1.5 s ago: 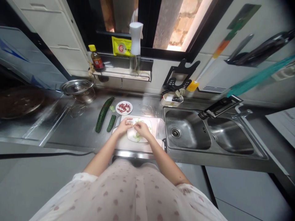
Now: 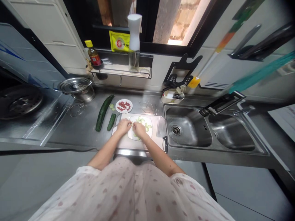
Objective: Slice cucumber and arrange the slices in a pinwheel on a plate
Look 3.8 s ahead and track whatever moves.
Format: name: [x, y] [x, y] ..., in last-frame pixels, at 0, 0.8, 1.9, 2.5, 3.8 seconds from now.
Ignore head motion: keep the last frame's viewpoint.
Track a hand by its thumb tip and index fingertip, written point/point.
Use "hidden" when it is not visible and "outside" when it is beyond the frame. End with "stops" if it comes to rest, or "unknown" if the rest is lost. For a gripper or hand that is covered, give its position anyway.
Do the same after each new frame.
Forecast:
left hand: [130, 125]/[131, 124] [131, 124]/[131, 124] [132, 124]/[131, 124] [123, 123]/[123, 120] [124, 122]/[124, 120]
right hand: [134, 126]/[133, 126] [134, 126]/[133, 126] [134, 127]/[134, 127] [136, 127]/[135, 128] [141, 129]/[140, 130]

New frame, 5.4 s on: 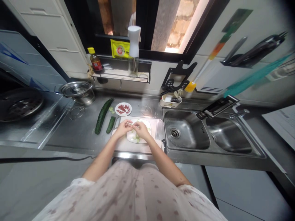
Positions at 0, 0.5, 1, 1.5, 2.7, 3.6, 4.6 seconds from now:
left hand: [133, 128]/[132, 123] [132, 124]/[134, 128] [133, 128]/[134, 125] [133, 131]/[132, 126] [128, 128]/[130, 128] [129, 131]/[131, 130] [129, 131]/[131, 131]

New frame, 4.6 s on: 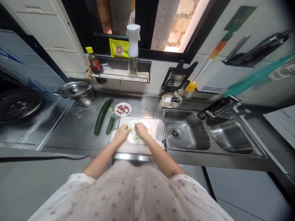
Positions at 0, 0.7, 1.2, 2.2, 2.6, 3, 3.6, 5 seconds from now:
thin cucumber slice: hidden hidden hidden hidden hidden hidden [120, 111] [138, 117]
left hand: [129, 132]/[131, 132] [128, 132]/[130, 132] [129, 131]/[130, 132] [120, 113]/[120, 112] [121, 113]/[121, 113] [122, 112]/[122, 112] [121, 112]/[121, 112] [136, 120]/[139, 116]
right hand: [136, 128]/[136, 127] [137, 129]/[136, 129] [137, 129]/[136, 130] [148, 133]/[146, 133] [149, 133]/[147, 133] [149, 133]/[147, 133] [148, 132]/[146, 133] [138, 121]/[137, 121]

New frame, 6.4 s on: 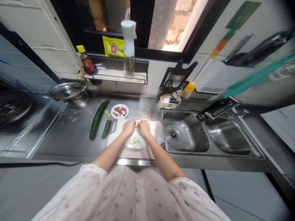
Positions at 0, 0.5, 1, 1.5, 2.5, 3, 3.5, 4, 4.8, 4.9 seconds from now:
thin cucumber slice: hidden hidden hidden hidden hidden hidden [118, 112] [125, 116] [139, 124] [139, 125]
left hand: [136, 125]/[135, 124] [136, 125]/[135, 124] [136, 125]/[135, 124] [134, 124]/[135, 123] [118, 113]/[118, 113] [119, 114]/[119, 114] [119, 112]/[119, 112] [127, 116]/[127, 117] [138, 128]/[138, 123] [138, 128]/[138, 123]
right hand: [138, 125]/[138, 126] [139, 125]/[138, 126] [139, 125]/[139, 126] [140, 125]/[139, 125] [141, 132]/[140, 133] [143, 133]/[142, 136] [143, 133]/[143, 135] [140, 130]/[139, 130] [140, 127]/[140, 128] [141, 127]/[140, 128]

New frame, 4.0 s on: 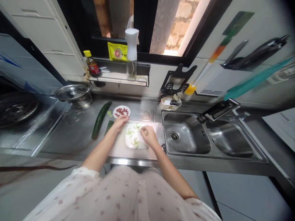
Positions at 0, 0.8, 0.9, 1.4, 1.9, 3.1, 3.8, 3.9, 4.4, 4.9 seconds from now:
thin cucumber slice: [127, 117] [141, 125] [141, 126] [142, 128] [144, 132] stops
left hand: [129, 117]/[128, 118] [139, 128]/[139, 123] [140, 128]/[140, 124] [140, 130]/[140, 125] [140, 132]/[141, 131] [143, 133]/[143, 132] stops
right hand: [141, 130]/[141, 131] [141, 128]/[141, 128] [142, 128]/[142, 129] [144, 130]/[144, 131] [147, 134]/[146, 135] [147, 134]/[147, 135] stops

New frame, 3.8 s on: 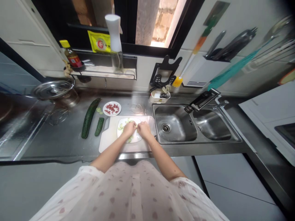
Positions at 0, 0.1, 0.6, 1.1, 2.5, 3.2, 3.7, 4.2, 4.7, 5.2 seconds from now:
thin cucumber slice: hidden hidden hidden hidden hidden hidden hidden [113, 109] [117, 111] [125, 120]
right hand: [139, 127]/[139, 128] [139, 127]/[139, 127] [139, 127]/[139, 127] [139, 127]/[139, 126] [139, 126]/[138, 127] [140, 127]/[140, 129] [141, 129]/[141, 131] [142, 129]/[141, 131] [138, 126]/[137, 128] [130, 121]/[129, 123]

